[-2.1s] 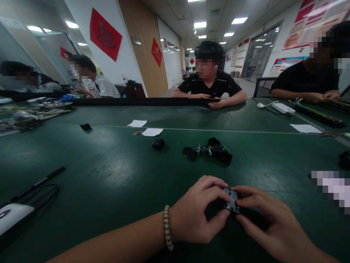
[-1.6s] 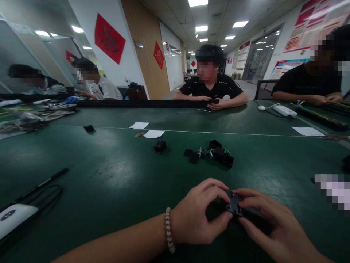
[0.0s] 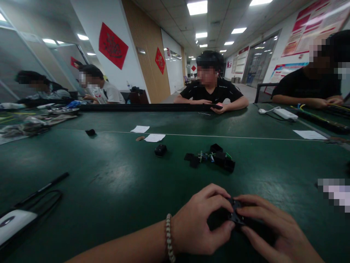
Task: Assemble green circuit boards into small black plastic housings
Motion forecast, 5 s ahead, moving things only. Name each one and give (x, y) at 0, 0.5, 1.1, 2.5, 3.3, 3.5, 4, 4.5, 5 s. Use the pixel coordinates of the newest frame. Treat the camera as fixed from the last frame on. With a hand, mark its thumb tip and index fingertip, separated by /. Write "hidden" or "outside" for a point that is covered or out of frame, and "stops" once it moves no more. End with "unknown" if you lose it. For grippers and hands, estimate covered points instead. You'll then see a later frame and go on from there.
left hand: (232, 229)/(236, 215) (232, 229)/(237, 215) (232, 229)/(236, 214) (231, 230)/(235, 214) (231, 229)/(236, 214) (231, 228)/(236, 214) (230, 226)/(236, 213) (230, 226)/(236, 212) (228, 226)/(236, 205)
right hand: (247, 224)/(237, 215) (247, 224)/(238, 216) (246, 225)/(239, 218) (246, 224)/(238, 218) (247, 224)/(238, 217) (246, 224)/(238, 217) (247, 224)/(237, 215) (247, 224)/(237, 215) (247, 224)/(246, 218)

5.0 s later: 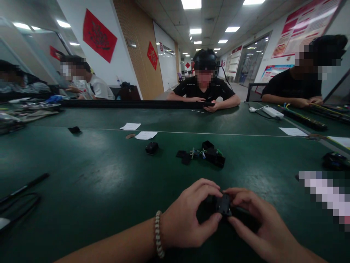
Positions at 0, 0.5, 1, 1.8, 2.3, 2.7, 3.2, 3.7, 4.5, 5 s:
black plastic housing with metal terminals: (223, 205) (222, 204) (222, 203) (189, 163) (159, 147) (158, 149) (158, 148) (155, 148) stops
black plastic housing with metal terminals: (152, 148) (152, 148) (152, 148) (152, 148) (152, 147) (151, 147) (151, 147) (148, 147) (145, 150) (145, 150)
left hand: (216, 219)/(224, 199) (216, 219)/(223, 197) (221, 223)/(223, 202) (194, 168)/(193, 161) (160, 148)/(159, 146) (160, 149)/(158, 149) (161, 150)/(152, 140) (157, 149)/(149, 141) (176, 153)/(176, 144) (211, 162)/(221, 150)
right hand: (234, 215)/(233, 210) (235, 215)/(232, 200) (231, 214)/(224, 197) (229, 209)/(225, 195) (231, 207)/(225, 198) (231, 207)/(225, 199) (231, 208)/(226, 201) (231, 208)/(223, 202) stops

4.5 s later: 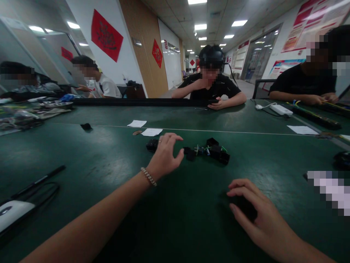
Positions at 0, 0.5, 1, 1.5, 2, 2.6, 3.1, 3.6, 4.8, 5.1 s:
empty black plastic housing: (217, 152) (219, 154) (227, 188) (227, 199) (233, 197) (228, 191) stops
left hand: (181, 149)/(182, 141) (215, 158)/(226, 147) (225, 185)/(220, 175) (222, 182)/(220, 184) (209, 169)/(221, 184) (222, 193)/(219, 180) (225, 197)/(221, 181) (224, 201)/(221, 177) (224, 196)/(219, 177) (221, 190)/(219, 183)
right hand: (235, 203)/(227, 198) (235, 204)/(227, 199) (236, 202)/(233, 189) (234, 210)/(229, 189) (237, 207)/(236, 201) (237, 204)/(231, 185) (241, 199)/(234, 186) (239, 201)/(235, 180) (238, 202)/(236, 190) (241, 203)/(238, 203)

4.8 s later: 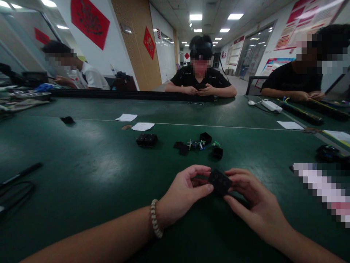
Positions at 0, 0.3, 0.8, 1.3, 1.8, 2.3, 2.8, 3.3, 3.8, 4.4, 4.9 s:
empty black plastic housing: (220, 182) (219, 184) (223, 193) (222, 187) (223, 184) stops
left hand: (216, 190)/(211, 172) (213, 184)/(210, 177) (220, 211)/(226, 186) (219, 203)/(215, 178) (219, 199)/(217, 174) (219, 198)/(217, 174) (219, 199)/(217, 175) (219, 199)/(217, 176) (219, 198)/(217, 176) (220, 202)/(213, 180) (219, 199)/(214, 179)
right hand: (229, 195)/(227, 183) (232, 196)/(229, 196) (227, 198)/(223, 183) (229, 197)/(225, 183) (231, 193)/(227, 179) (232, 193)/(227, 177) (231, 193)/(226, 177) (232, 192)/(226, 177) (231, 192)/(225, 178) stops

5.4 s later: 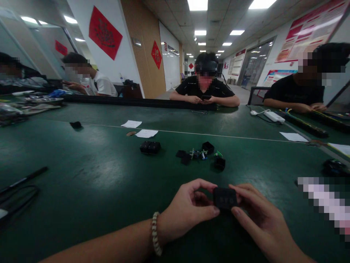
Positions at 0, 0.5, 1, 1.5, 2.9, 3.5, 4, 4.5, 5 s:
left hand: (222, 218)/(217, 192) (223, 215)/(217, 191) (222, 213)/(217, 191) (222, 217)/(217, 192) (221, 210)/(218, 189) (221, 199)/(217, 192) (218, 193)/(216, 191) (216, 202)/(214, 187) (219, 204)/(216, 186)
right hand: (233, 208)/(227, 190) (234, 207)/(228, 190) (233, 206)/(226, 187) (235, 207)/(226, 190) (236, 203)/(230, 190) (238, 201)/(235, 206) (238, 203)/(235, 211) (238, 204)/(235, 208) (235, 204)/(235, 208)

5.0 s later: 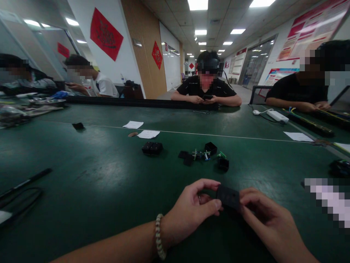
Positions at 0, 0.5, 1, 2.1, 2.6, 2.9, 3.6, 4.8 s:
left hand: (223, 206)/(220, 187) (222, 209)/(221, 189) (222, 211)/(220, 186) (220, 197)/(219, 187) (222, 204)/(219, 189) (222, 205)/(220, 190) (221, 208)/(220, 188) (222, 212)/(219, 190)
right hand: (240, 206)/(240, 210) (240, 206)/(241, 209) (241, 204)/(238, 203) (243, 204)/(239, 206) (242, 203)/(239, 205) (242, 204)/(238, 199) (240, 202)/(238, 202) (240, 207)/(235, 196)

